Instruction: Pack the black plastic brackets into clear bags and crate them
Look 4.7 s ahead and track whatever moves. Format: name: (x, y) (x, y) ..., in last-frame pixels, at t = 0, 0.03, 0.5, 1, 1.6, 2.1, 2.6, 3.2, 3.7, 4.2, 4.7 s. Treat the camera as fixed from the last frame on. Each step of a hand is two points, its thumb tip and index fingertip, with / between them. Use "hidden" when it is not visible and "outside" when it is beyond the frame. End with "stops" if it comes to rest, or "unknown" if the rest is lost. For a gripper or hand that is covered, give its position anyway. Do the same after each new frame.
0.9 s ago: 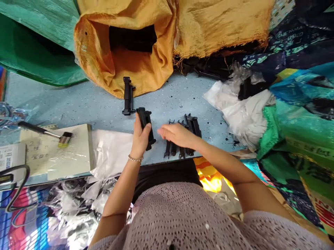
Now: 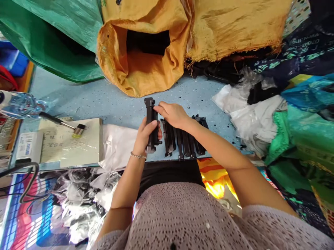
black plastic bracket pair: (151, 124) (152, 124) (153, 135) (158, 136) (151, 136) (158, 134) (158, 133) (135, 127) (140, 150) (120, 170) hidden
clear plastic bag: hidden hidden hidden hidden hidden hidden (124, 135) (122, 137) (121, 141) (126, 165) hidden
left hand: (156, 122)/(156, 122) (157, 121)/(156, 121) (155, 129)/(156, 132) (152, 137)/(156, 129) (126, 140)/(130, 130) (127, 129)/(119, 112) (135, 135)/(135, 136) (120, 143)/(125, 140) (123, 149)/(121, 130) (122, 197)/(130, 186) (94, 207)/(82, 216)
right hand: (156, 107)/(160, 114) (156, 106)/(160, 116) (177, 136)/(179, 130) (167, 156)/(165, 135) (159, 151)/(155, 146) (164, 145)/(160, 141) (164, 143)/(158, 139) (139, 136)/(140, 136) (150, 147)/(139, 161) (146, 187)/(136, 176) (169, 130)/(162, 132)

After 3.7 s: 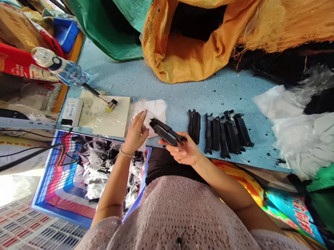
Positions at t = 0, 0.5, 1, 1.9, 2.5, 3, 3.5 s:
black plastic bracket pair: (194, 126) (194, 126) (194, 126) (159, 109) (159, 122) (118, 175) hidden
black plastic bracket pair: (167, 133) (148, 146) hidden hidden hidden hidden hidden
clear plastic bag: (146, 122) (150, 144) hidden hidden hidden hidden hidden
clear plastic bag: hidden hidden hidden (147, 118) (156, 122) (126, 174) hidden
left hand: (146, 130)/(150, 111) (143, 171)/(153, 163) (111, 174)/(101, 178) (147, 122)/(150, 121) (157, 142)/(169, 130) (122, 172)/(128, 161) (127, 162)/(124, 165)
right hand: (176, 133)/(162, 144) (168, 169)/(159, 156) (196, 122)/(188, 122) (165, 116)/(164, 120) (164, 132)/(164, 120) (189, 152)/(179, 142) (212, 143)/(214, 133)

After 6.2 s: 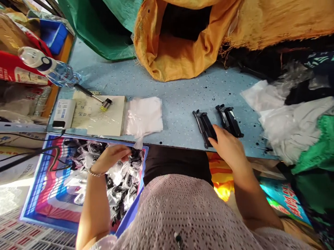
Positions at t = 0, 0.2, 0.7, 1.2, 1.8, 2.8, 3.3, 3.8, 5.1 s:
black plastic bracket pair: (205, 128) (191, 124) (151, 104) (155, 125) (157, 119) (163, 119) (114, 166) hidden hidden
black plastic bracket pair: (230, 122) (230, 122) (230, 122) (230, 122) (230, 122) (230, 122) (230, 122) (229, 123) (156, 128)
clear plastic bag: hidden (145, 114) (144, 116) (142, 118) (141, 114) (158, 118) (113, 165) hidden hidden
left hand: (137, 146)/(138, 148) (155, 119)/(153, 121) (149, 119)/(145, 118) (137, 121)/(140, 113) (142, 133)/(147, 119) (169, 147)/(173, 130) (103, 178)/(110, 172) (121, 157)/(119, 160) (137, 122)/(136, 109)
right hand: (212, 136)/(213, 127) (198, 131)/(196, 126) (157, 115)/(157, 116) (163, 131)/(160, 133) (162, 125)/(158, 127) (167, 133)/(165, 124) (185, 136)/(178, 129) (233, 131)/(236, 124) (161, 136)/(160, 137)

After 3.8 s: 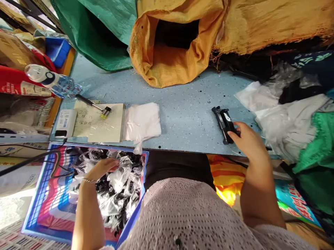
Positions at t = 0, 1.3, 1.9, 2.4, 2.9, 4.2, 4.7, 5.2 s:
black plastic bracket pair: (225, 124) (153, 133) (150, 124) hidden hidden hidden hidden hidden
clear plastic bag: hidden (138, 122) (150, 124) hidden hidden hidden hidden hidden
left hand: (120, 163)/(119, 165) (135, 128)/(134, 114) (163, 146)/(172, 133) (107, 176)/(108, 173) (116, 163)/(114, 163) unknown
right hand: (229, 132)/(233, 125) (158, 140)/(158, 141) (162, 134)/(166, 132) (150, 145)/(150, 145) (162, 139)/(162, 138) unknown

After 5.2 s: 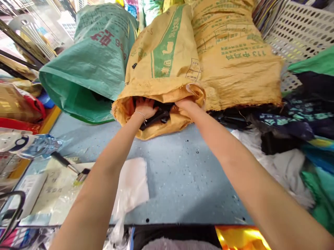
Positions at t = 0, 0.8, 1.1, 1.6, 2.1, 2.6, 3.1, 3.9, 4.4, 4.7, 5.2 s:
black plastic bracket pair: hidden (185, 146) (171, 185) (168, 187) (193, 199) (197, 217) stops
black plastic bracket pair: hidden hidden (144, 162) (144, 162) (141, 160) (163, 201) (160, 187) (180, 204) stops
black plastic bracket pair: hidden hidden (158, 151) (158, 151) (158, 151) (158, 151) (158, 151) (158, 185) (161, 179) (179, 200) (179, 200)
black plastic bracket pair: hidden hidden hidden hidden hidden hidden hidden hidden hidden (161, 121) (166, 182)
left hand: (158, 107)/(154, 102) (170, 147)/(166, 134) (174, 178)/(171, 168) (169, 176)/(171, 177) (189, 188)/(183, 179) (161, 184)/(167, 188) (164, 176)/(162, 165) (163, 179)/(162, 168) (164, 173)/(162, 170) (171, 181)/(166, 171) (171, 183)/(163, 160)
right hand: (162, 96)/(163, 96) (193, 157)/(182, 156) (180, 218)/(177, 202) (176, 186)/(177, 187) (152, 152)/(144, 148) (164, 179)/(167, 174) (168, 205)/(173, 203) (165, 170)/(168, 168) (166, 187)/(171, 188) (159, 133)/(162, 128) (173, 161)/(177, 170)

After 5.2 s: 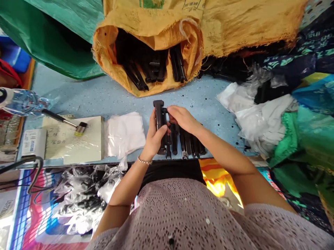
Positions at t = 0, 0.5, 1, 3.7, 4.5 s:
black plastic bracket pair: (161, 125) (165, 131) (168, 135) hidden hidden
black plastic bracket pair: hidden hidden hidden (147, 134) (150, 124)
right hand: (167, 105)/(171, 116) (177, 140)/(178, 142) (182, 106)/(181, 99) unknown

